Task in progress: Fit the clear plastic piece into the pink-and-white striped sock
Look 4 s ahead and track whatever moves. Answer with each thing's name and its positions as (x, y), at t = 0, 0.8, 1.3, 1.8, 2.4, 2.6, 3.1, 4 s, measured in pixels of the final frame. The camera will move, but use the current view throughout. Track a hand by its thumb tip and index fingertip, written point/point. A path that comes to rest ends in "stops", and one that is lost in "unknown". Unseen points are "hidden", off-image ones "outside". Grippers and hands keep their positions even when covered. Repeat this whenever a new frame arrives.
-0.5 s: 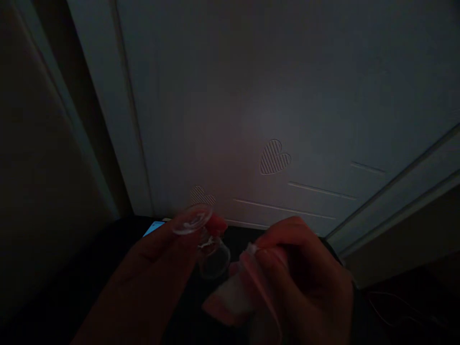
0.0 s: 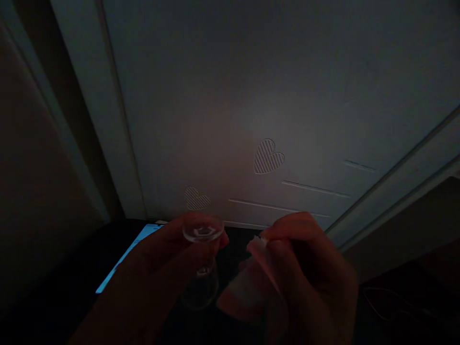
small clear stemmed glass: hidden (217, 258) (210, 253) (207, 254) (202, 245) (215, 245) (222, 273) (230, 259)
pink-and-white striped sock cloth: (256, 286) (250, 279) (241, 286) (233, 314) (242, 296) (238, 297) (232, 318) (253, 323)
right hand: (272, 244)/(265, 250) (261, 250)/(263, 255) (250, 254)/(250, 261) (257, 254)/(254, 262) (265, 248)/(263, 254) (265, 251)/(263, 256) (254, 264)/(250, 274) (269, 275)/(269, 293)

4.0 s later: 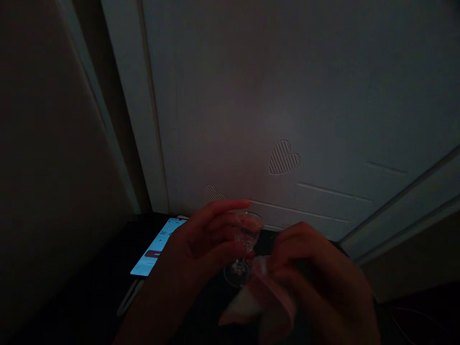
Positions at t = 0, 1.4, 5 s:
small clear stemmed glass: (243, 247) (236, 238) (212, 223)
pink-and-white striped sock cloth: (262, 299) (246, 271) (233, 271)
left hand: (254, 238)/(251, 208) (247, 238)/(249, 226) (207, 223)/(204, 210)
right hand: (277, 263)/(276, 277) (266, 249)/(264, 245) (269, 234)/(268, 233)

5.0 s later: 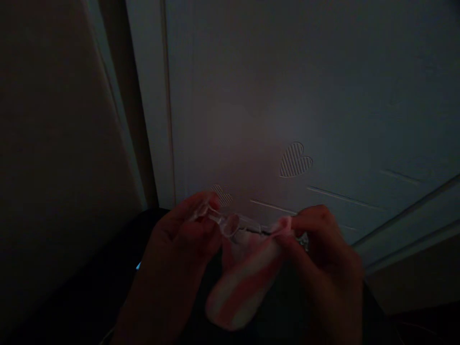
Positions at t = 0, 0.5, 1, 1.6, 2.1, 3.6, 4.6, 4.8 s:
small clear stemmed glass: (227, 223) (230, 236) (234, 242) (235, 228) (237, 232) (212, 249) (221, 246) (223, 234)
pink-and-white striped sock cloth: (246, 275) (273, 259) (322, 271) (254, 256) (231, 272) (258, 285) (257, 279) (250, 279)
left hand: (223, 223)/(219, 210) (239, 232)/(237, 227) (250, 231)/(252, 227) (250, 236)/(252, 232) (248, 242)/(252, 234) (241, 242)/(235, 239) (243, 241)/(228, 235) (237, 233)/(231, 227)
right hand: (283, 238)/(283, 237) (315, 239)/(316, 236) unknown

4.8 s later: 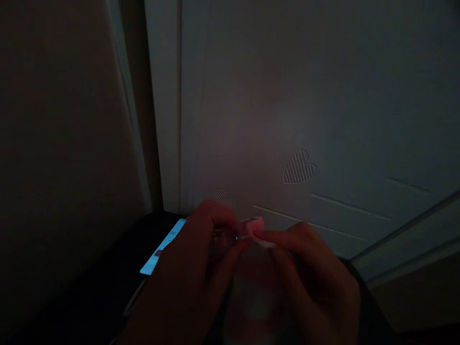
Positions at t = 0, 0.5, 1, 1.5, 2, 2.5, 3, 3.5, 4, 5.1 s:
small clear stemmed glass: (229, 240) (230, 240) (242, 248) (234, 242) (242, 249) (252, 260) (301, 248) (293, 268) (286, 260) (283, 262)
pink-and-white striped sock cloth: (255, 286) (257, 285) (263, 287) (263, 281) (264, 289) (260, 291) (239, 290) (241, 310) (239, 305) (254, 322)
left hand: (242, 239)/(236, 233) (245, 240)/(239, 230) (243, 249)/(252, 239) (241, 245)/(241, 225) (248, 251)/(250, 236) (258, 259)/(266, 236) (249, 242)/(259, 231) (276, 292)/(272, 251) (274, 276)/(273, 258) (286, 289)/(257, 252)
right hand: (274, 252)/(261, 242) (270, 247)/(255, 233) (288, 242)/(271, 231) (288, 242)/(264, 253) (267, 250)/(260, 243) (263, 262)/(256, 256) (282, 264)/(278, 258) (269, 284)/(267, 276) (290, 274)/(284, 243) (305, 265)/(293, 228)

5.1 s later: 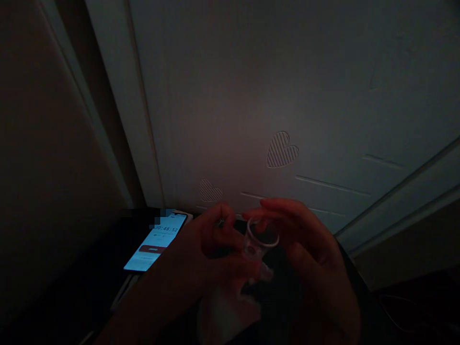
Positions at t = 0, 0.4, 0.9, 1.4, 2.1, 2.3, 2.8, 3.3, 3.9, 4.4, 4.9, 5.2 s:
small clear stemmed glass: (259, 241) (266, 254) (263, 241) (256, 222) (251, 227) (254, 232) (271, 233) (263, 225) (257, 224) (257, 225) stops
pink-and-white striped sock cloth: (230, 302) (221, 303) (219, 298) (222, 248) (220, 237) (224, 239) (225, 263) (218, 275) (216, 277) (216, 281) (211, 282) (213, 277)
left hand: (262, 267)/(235, 235) (262, 278)/(235, 244) (258, 255)/(230, 235) (244, 230)/(237, 221) (233, 232)/(232, 214) (236, 236)/(237, 208) (244, 244)/(242, 220) (242, 223)/(236, 224) (244, 229)/(236, 230) (242, 227)/(230, 231) (242, 229)/(230, 232) (241, 232)/(231, 235)
right hand: (278, 241)/(268, 206) (270, 252)/(272, 215) (273, 249)/(265, 215) (270, 226)/(264, 209) (248, 241)/(252, 215) (242, 243)/(245, 230) (252, 237)/(256, 230) (259, 240)/(263, 208) (270, 224)/(268, 222) (270, 240)/(271, 205) (269, 230)/(268, 214) (264, 228)/(267, 227)

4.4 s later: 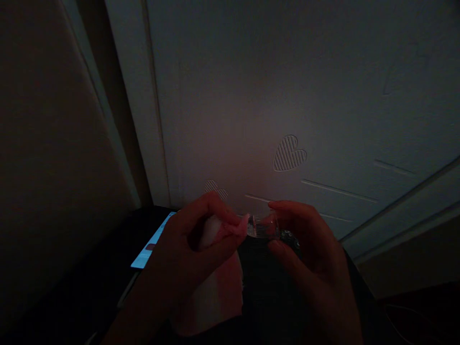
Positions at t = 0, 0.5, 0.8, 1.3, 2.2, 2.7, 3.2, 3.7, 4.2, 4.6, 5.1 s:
small clear stemmed glass: (260, 226) (261, 227) (258, 229) (253, 232) (265, 241) (261, 241) (264, 246) (267, 243) (261, 228) (231, 206) (214, 201)
pink-and-white striped sock cloth: (217, 282) (212, 282) (214, 278) (218, 287) (218, 304) (220, 307) (221, 306) (221, 304) (225, 290) (224, 294) (248, 258)
left hand: (245, 228)/(233, 231) (245, 229)/(232, 232) (244, 232)/(234, 236) (244, 235)/(238, 241) (257, 258)/(235, 249) (261, 263)/(239, 250) (262, 272)/(260, 248) (259, 273)/(251, 262) (264, 252)/(254, 226) (242, 224)/(241, 203) (236, 212)/(231, 197)
right hand: (274, 242)/(275, 207) (272, 232)/(272, 216) (267, 230)/(271, 229) (260, 226)/(265, 227) (264, 249)/(271, 213) (275, 242)/(275, 206) (279, 239)/(273, 217) (277, 243)/(273, 222) (271, 246)/(274, 214) (253, 254)/(252, 249) (263, 242)/(261, 252)

